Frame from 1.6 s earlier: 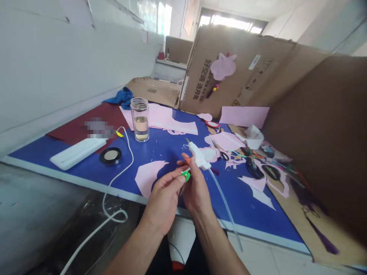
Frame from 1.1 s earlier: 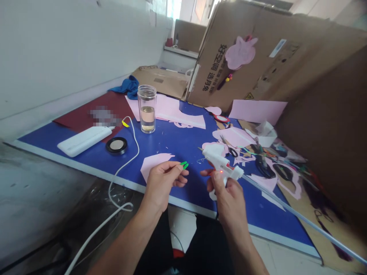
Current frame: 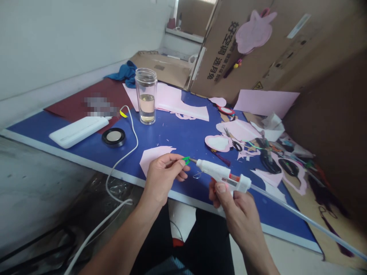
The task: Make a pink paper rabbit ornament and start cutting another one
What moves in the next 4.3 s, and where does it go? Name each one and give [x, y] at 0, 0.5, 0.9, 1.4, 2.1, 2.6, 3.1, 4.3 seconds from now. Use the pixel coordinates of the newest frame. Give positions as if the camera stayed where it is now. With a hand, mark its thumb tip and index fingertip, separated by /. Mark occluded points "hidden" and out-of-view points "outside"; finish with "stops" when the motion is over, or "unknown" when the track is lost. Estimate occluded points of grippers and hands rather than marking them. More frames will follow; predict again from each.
small green ribbon loop: [186, 160] [186, 161] [185, 162] [187, 162] [186, 162] [187, 163] [175, 161] [196, 166]
white hot glue gun: [222, 175] [222, 176] [223, 176] [223, 177] [223, 177] [223, 176] [189, 144] [181, 142]
left hand: [186, 160]/[185, 160] [185, 162]/[184, 162] [185, 162]/[184, 163] [187, 163]/[185, 163] [186, 163]/[185, 164] [186, 163]/[184, 164] [175, 162]/[172, 162] [198, 166]/[194, 169]
right hand: [216, 180]/[213, 202] [216, 180]/[217, 207] [217, 182]/[219, 207] [216, 182]/[221, 211] [216, 182]/[221, 210] [216, 181]/[220, 208] [182, 144]/[182, 149] [198, 170]/[196, 172]

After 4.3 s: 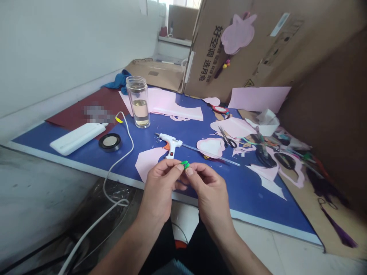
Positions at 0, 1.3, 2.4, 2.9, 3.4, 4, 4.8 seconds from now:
small green ribbon loop: [185, 164] [188, 167] [188, 169] stops
left hand: [186, 164]/[183, 167] [189, 167]/[187, 172] [188, 169]/[187, 173] [188, 169]/[186, 172] [189, 171]/[187, 173] stops
right hand: [187, 168]/[186, 170] [189, 167]/[189, 176] [188, 169]/[189, 177] [188, 169]/[190, 177] [188, 170]/[190, 178] [188, 172]/[190, 174] [188, 171]/[190, 170]

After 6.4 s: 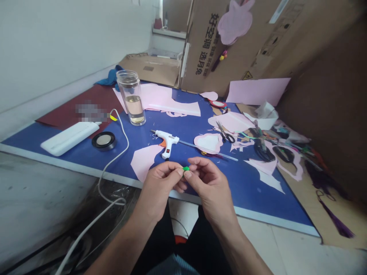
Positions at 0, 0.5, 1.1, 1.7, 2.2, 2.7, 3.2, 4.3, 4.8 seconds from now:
small green ribbon loop: [186, 169] [187, 175] [189, 171] [196, 163] [210, 143] [225, 107] [218, 102] [232, 91] [218, 102]
left hand: [185, 169]/[184, 173] [188, 173]/[186, 177] [188, 171]/[187, 173] [197, 164]/[194, 167] [214, 143]/[208, 146] [231, 107]/[221, 112] [220, 104]/[215, 107] [232, 93]/[229, 95] [218, 105]/[216, 106]
right hand: [185, 169]/[188, 162] [189, 166]/[191, 160] [188, 171]/[190, 178] [196, 164]/[197, 172] [211, 144]/[209, 150] [225, 109]/[222, 117] [217, 105]/[217, 111] [229, 96]/[230, 100] [217, 105]/[217, 109]

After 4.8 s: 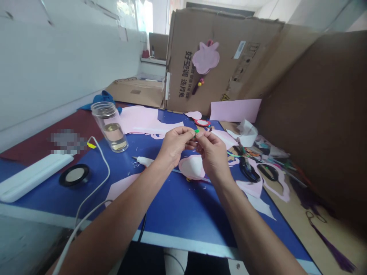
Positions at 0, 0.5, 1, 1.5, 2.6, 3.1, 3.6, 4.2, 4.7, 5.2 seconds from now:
right hand: [195, 134]/[196, 137] [195, 135]/[195, 139] [195, 135]/[195, 140] [196, 134]/[195, 139] [194, 134]/[194, 139] [194, 134]/[193, 137] [196, 134]/[191, 138] [190, 138]/[190, 140] [192, 137]/[192, 143] [191, 140]/[191, 146]

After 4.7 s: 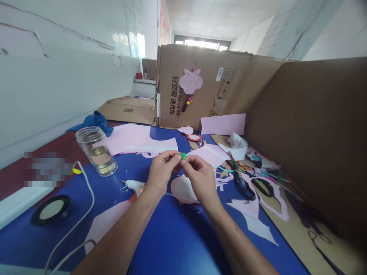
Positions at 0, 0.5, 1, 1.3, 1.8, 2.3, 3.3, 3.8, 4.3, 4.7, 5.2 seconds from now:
left hand: [183, 156]/[182, 156] [183, 158]/[183, 158] [185, 160]/[184, 161] [182, 158]/[181, 158] [182, 158]/[180, 159] [183, 159]/[181, 159] [182, 157]/[179, 160] [185, 159]/[185, 160] [185, 159]/[183, 163] [183, 158]/[181, 161] [184, 160]/[184, 164]
right hand: [181, 159]/[182, 165] [181, 161]/[181, 167] [182, 162]/[182, 169] [180, 162]/[180, 166] [180, 160]/[181, 161] [181, 159]/[182, 163] [185, 156]/[183, 160] [187, 156]/[185, 160] [186, 158]/[185, 157] [193, 153]/[190, 154] [186, 156]/[186, 157]

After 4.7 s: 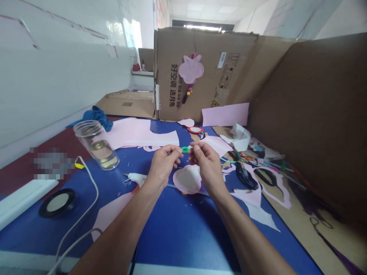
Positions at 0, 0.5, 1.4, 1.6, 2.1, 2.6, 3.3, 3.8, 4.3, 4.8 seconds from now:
small green ribbon loop: [185, 150] [186, 152] [189, 153] [189, 156] [188, 150] [188, 153] [187, 151] [187, 154] [184, 154] [183, 158]
pink and white paper rabbit cutout: [188, 180] [188, 180] [188, 180] [188, 180] [188, 180] [188, 180] [188, 180] [188, 180] [188, 180] [178, 187]
left hand: [183, 150]/[182, 153] [185, 152]/[185, 156] [190, 154]/[188, 160] [190, 156]/[188, 163] [188, 154]/[187, 158] [190, 155]/[188, 160] [191, 154]/[188, 158] [191, 155]/[188, 160] [185, 157]/[183, 161] [186, 160]/[182, 163]
right hand: [194, 144]/[191, 145] [187, 147]/[187, 149] [190, 147]/[191, 145] [188, 150]/[191, 145] [189, 150]/[192, 143] [189, 148]/[192, 142] [195, 144]/[196, 140] [189, 149]/[190, 145] [204, 164]/[207, 160] [198, 171]/[203, 162]

